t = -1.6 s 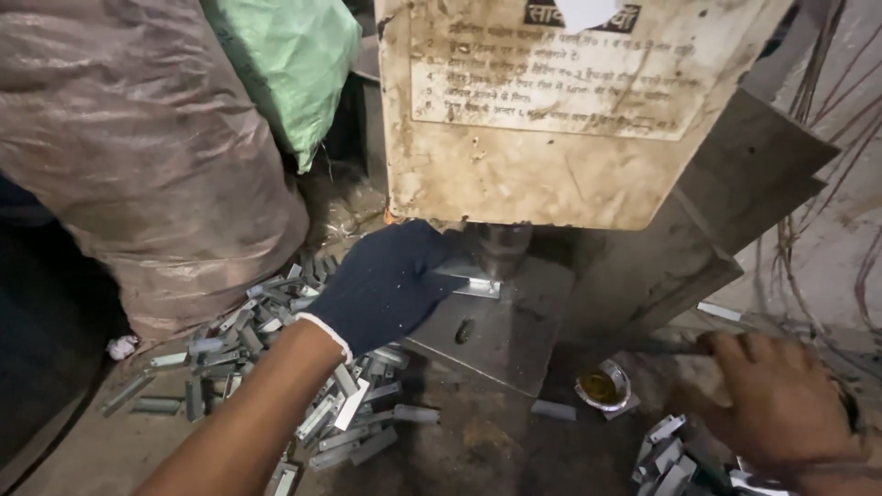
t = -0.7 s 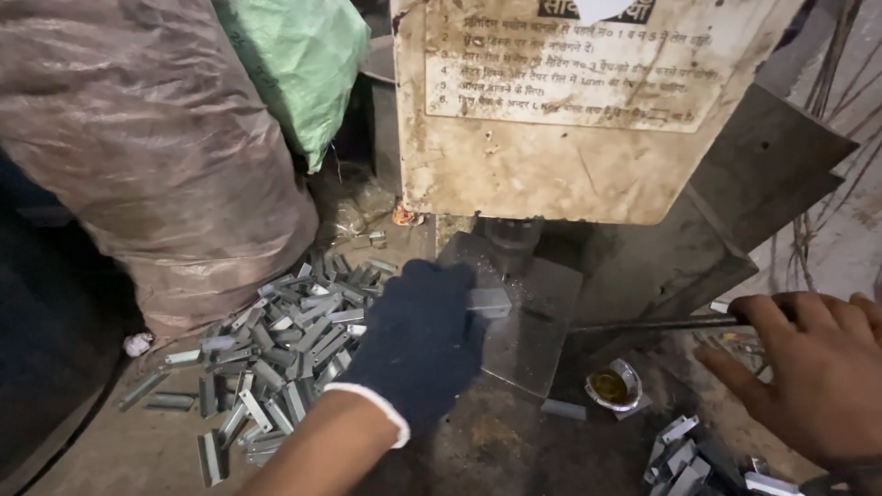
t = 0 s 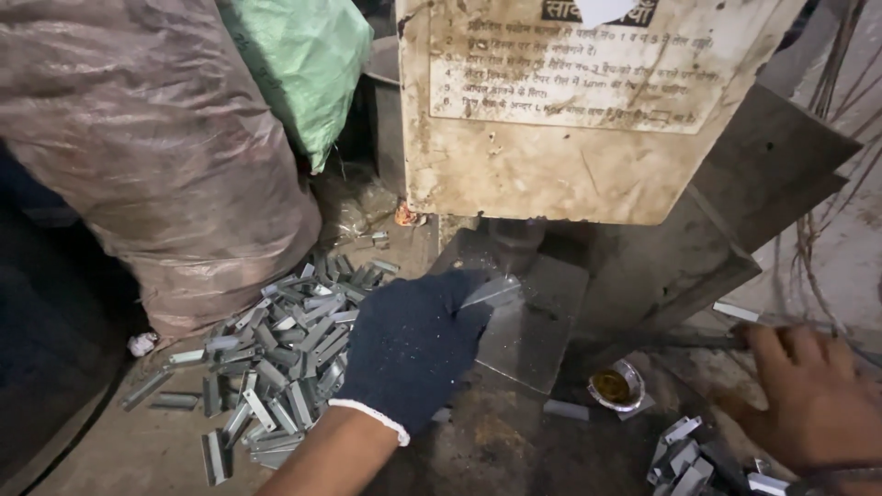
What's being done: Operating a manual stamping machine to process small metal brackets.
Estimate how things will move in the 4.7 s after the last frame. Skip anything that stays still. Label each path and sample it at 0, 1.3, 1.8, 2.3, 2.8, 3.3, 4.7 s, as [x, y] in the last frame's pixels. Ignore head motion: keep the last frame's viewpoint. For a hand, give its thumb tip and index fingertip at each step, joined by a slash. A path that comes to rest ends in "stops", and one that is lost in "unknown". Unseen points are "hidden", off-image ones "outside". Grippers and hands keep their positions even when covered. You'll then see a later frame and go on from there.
long metal machine lever: [689, 340] [624, 371] [705, 333] [699, 327] [699, 329] [680, 355] [703, 325]
small silver metal bracket: [492, 293] [487, 287] [484, 289] [472, 284] [425, 268] [491, 288] [491, 286]
left hand: [485, 311]/[481, 280] [475, 299]/[464, 287] [472, 298]/[460, 274] [458, 300]/[433, 241] [436, 274]/[396, 209] [500, 300]/[475, 231] [502, 297]/[492, 276]
right hand: [719, 389]/[753, 327] [630, 433]/[659, 371] [746, 374]/[764, 330] [736, 358]/[772, 321] [735, 359]/[771, 322] [704, 410]/[747, 352] [745, 356]/[775, 322]

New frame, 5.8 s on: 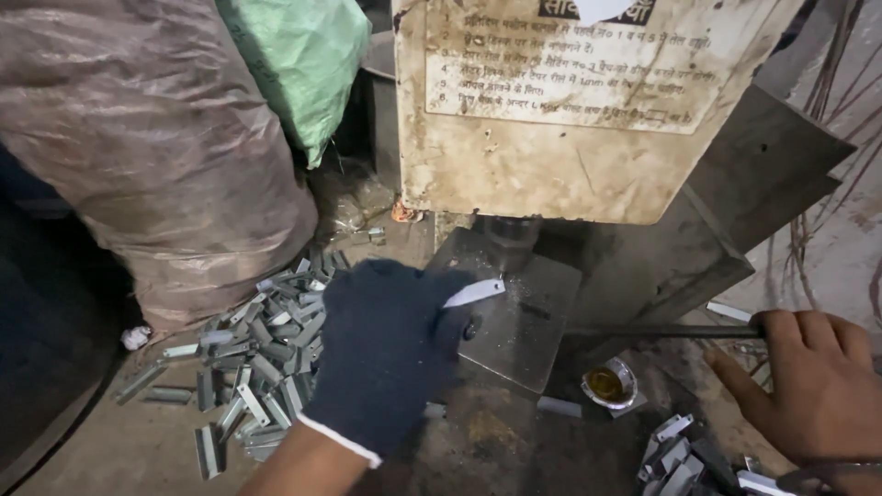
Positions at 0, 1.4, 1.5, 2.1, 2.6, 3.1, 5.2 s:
long metal machine lever: [689, 331] [692, 331] [685, 347] [642, 369] [634, 369] [695, 320] [714, 322]
small silver metal bracket: [474, 292] [482, 308] [481, 305] [474, 284] [470, 280] [475, 277] [300, 318]
left hand: [471, 312]/[472, 283] [485, 324]/[470, 308] [483, 323]/[474, 298] [456, 277]/[458, 260] [461, 280]/[460, 261] [459, 273]/[458, 256] unknown
right hand: [721, 362]/[765, 329] [738, 356]/[766, 323] [730, 388]/[753, 346] [656, 432]/[686, 377] [701, 436]/[727, 393] [742, 346]/[768, 308] [604, 432]/[617, 398]

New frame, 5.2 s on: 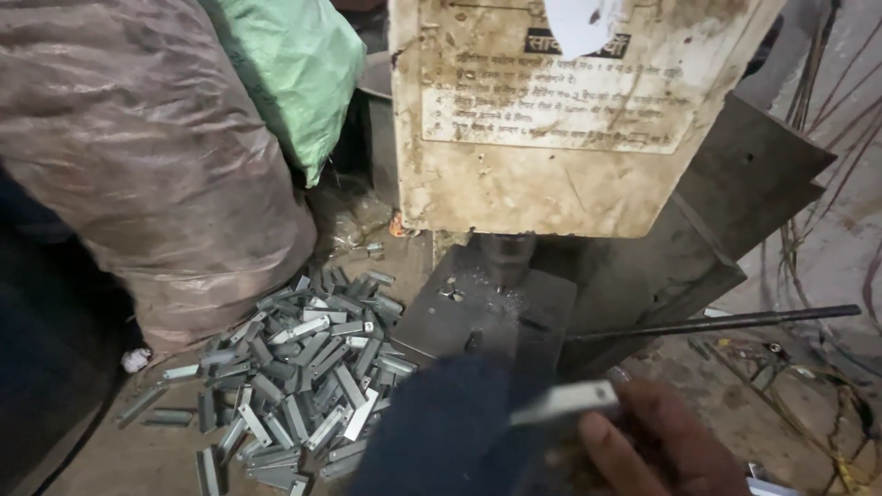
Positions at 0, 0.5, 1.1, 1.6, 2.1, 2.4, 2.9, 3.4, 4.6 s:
long metal machine lever: [717, 324] [717, 324] [644, 363] [615, 376] [685, 331] [684, 330] [686, 326] [680, 331] [617, 376]
small silver metal bracket: [565, 404] [479, 311] [473, 289] [482, 294] [475, 292] [470, 300] [476, 317] [474, 312] [469, 284]
right hand: [605, 438]/[616, 404] [689, 337]/[725, 294] [650, 424]/[698, 355] [623, 445]/[647, 392] [734, 350]/[767, 327] [729, 346]/[756, 319] [732, 347]/[750, 314] [721, 354]/[738, 317] [625, 445]/[650, 373]

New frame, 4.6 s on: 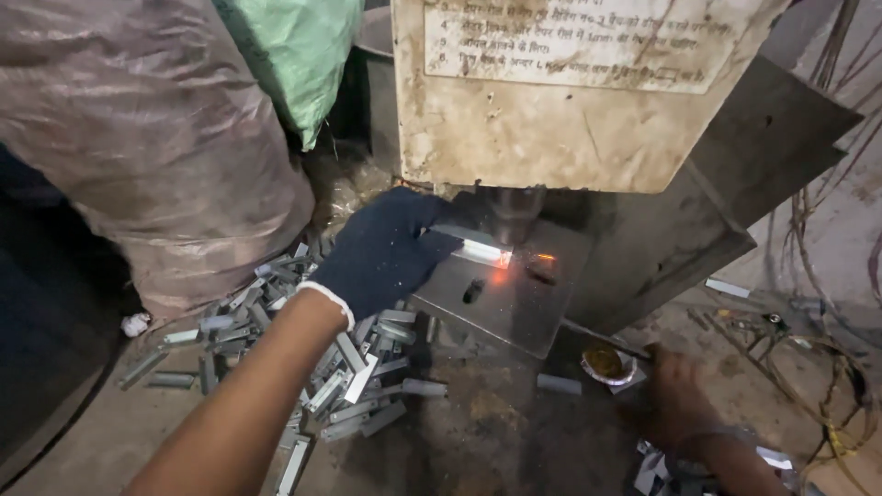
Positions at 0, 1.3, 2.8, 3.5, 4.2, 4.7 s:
long metal machine lever: [617, 343] [685, 296] [615, 348] [679, 296] [680, 294] [677, 304]
small silver metal bracket: [473, 248] [370, 233] [475, 251] [472, 256] [492, 261] [483, 272]
left hand: [448, 235]/[445, 219] [387, 242]/[397, 211] [456, 248]/[448, 220] [459, 261]/[450, 236] [470, 285]/[478, 253] [467, 286]/[468, 261]
right hand: [622, 409]/[651, 341] [715, 315]/[752, 283] [620, 406]/[645, 354] [722, 311]/[762, 289] [712, 312]/[759, 292] [708, 333]/[746, 304]

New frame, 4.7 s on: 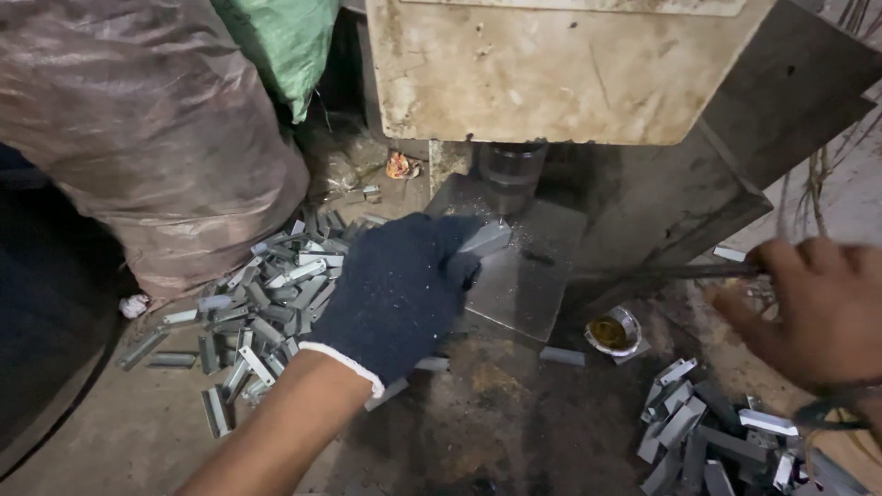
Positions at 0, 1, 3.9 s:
long metal machine lever: [689, 271] [626, 316] [718, 249]
small silver metal bracket: [484, 241] [490, 229] [321, 251]
left hand: [467, 256]/[468, 230] [467, 253]/[470, 224] [523, 446]/[529, 433]
right hand: [720, 301]/[761, 270] [616, 367]/[653, 331] unknown

